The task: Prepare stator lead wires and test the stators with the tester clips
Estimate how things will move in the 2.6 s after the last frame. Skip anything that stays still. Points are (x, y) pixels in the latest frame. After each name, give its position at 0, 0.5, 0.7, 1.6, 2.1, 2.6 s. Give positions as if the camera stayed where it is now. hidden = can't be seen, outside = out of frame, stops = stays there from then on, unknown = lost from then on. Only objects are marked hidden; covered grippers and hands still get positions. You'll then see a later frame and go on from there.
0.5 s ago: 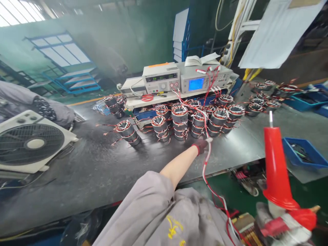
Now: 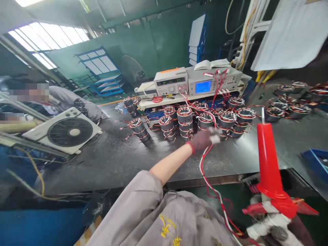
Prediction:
large red test probe: hidden hidden (155, 136) (138, 131) (141, 138) (143, 142)
small white test probe with red tip: hidden hidden (128, 145) (132, 135) (137, 141) (138, 145)

